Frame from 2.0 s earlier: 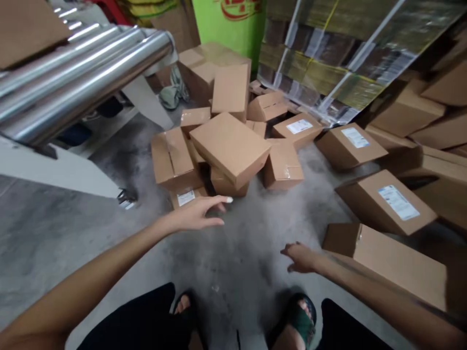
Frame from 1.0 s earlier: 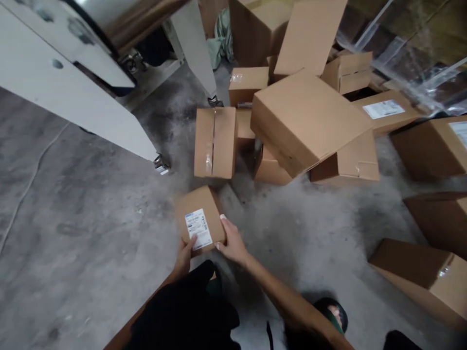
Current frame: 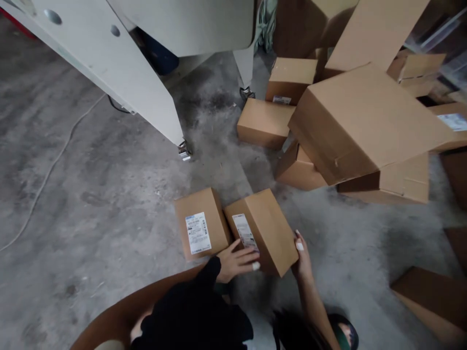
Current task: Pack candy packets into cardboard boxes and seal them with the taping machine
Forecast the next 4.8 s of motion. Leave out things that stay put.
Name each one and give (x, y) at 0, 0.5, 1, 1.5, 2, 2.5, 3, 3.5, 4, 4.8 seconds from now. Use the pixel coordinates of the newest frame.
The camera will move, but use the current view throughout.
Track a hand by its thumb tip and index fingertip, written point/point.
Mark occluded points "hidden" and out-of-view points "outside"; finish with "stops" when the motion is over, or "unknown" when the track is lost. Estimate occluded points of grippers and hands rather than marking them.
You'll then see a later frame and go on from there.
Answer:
small cardboard box with shipping label: (261, 231) (267, 205) (236, 192) (241, 190) stops
small cardboard box with shipping label: (299, 170) (299, 170) (299, 170) (299, 170) (299, 170) (298, 197) (288, 168) (295, 170) stops
large plain cardboard box: (365, 126) (365, 126) (365, 126) (340, 161) (270, 277) (257, 253) stops
small plain cardboard box: (264, 123) (264, 123) (264, 123) (264, 123) (264, 123) (264, 123) (264, 123) (264, 123) (266, 116) (335, 138)
medium taped cardboard box: (394, 180) (394, 180) (394, 180) (394, 180) (394, 180) (394, 180) (417, 159) (422, 182) outside outside
left hand: (243, 266)/(257, 265) (267, 234)/(266, 210) (256, 189)/(252, 181) (287, 125)/(313, 125) (265, 242)/(259, 226) (291, 174)/(280, 170) (301, 193)/(301, 177) (294, 142)/(287, 123) (264, 121)/(236, 109) (305, 156)/(297, 130)
right hand: (295, 236)/(288, 227) (290, 195)/(286, 203) (337, 125)/(346, 109) (374, 183)/(398, 162) (321, 308)/(308, 262) (306, 213)/(311, 204) (366, 162)/(410, 153) (447, 215)/(451, 198) (395, 206)/(388, 197) unknown

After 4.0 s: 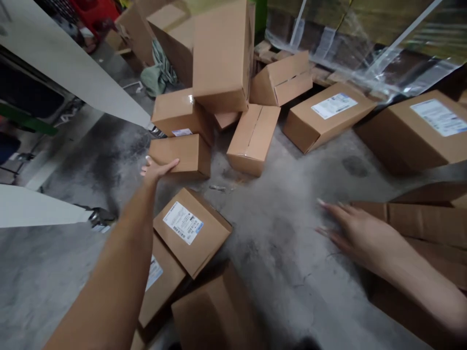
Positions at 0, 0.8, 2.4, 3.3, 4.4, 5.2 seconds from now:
small plain cardboard box: (179, 156) (235, 168) (230, 189) (230, 189) (221, 196) (208, 189)
long cardboard box with shipping label: (223, 55) (223, 55) (223, 55) (223, 55) (322, 177) (322, 178)
small taped cardboard box: (253, 138) hidden (261, 138) (255, 150) (235, 151) (235, 151)
left hand: (179, 161)/(146, 159) (231, 183)/(215, 158) (268, 167)/(265, 161) (234, 142)/(233, 138) (246, 207)/(241, 187) (250, 198)/(244, 176)

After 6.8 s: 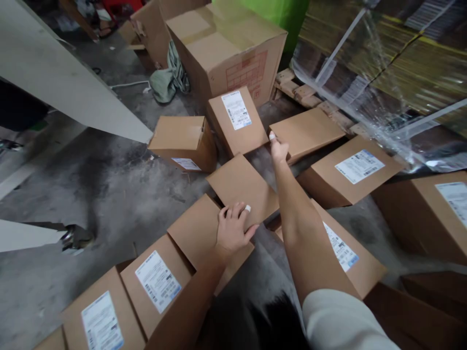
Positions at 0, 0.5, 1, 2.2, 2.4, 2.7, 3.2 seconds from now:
small cardboard box with shipping label: (237, 121) (235, 122) (234, 123) (236, 127) (237, 131) (239, 131) (261, 149)
left hand: (255, 223)/(248, 210) (256, 224)/(248, 209) (254, 225)/(246, 209) (251, 229)/(242, 216) (251, 232)/(243, 217) unknown

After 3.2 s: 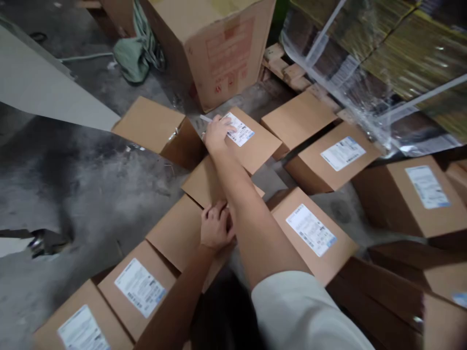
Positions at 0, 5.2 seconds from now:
small cardboard box with shipping label: (248, 139) (261, 166)
left hand: (234, 222)/(230, 210) (243, 332)/(223, 304)
right hand: (202, 134)/(211, 123) outside

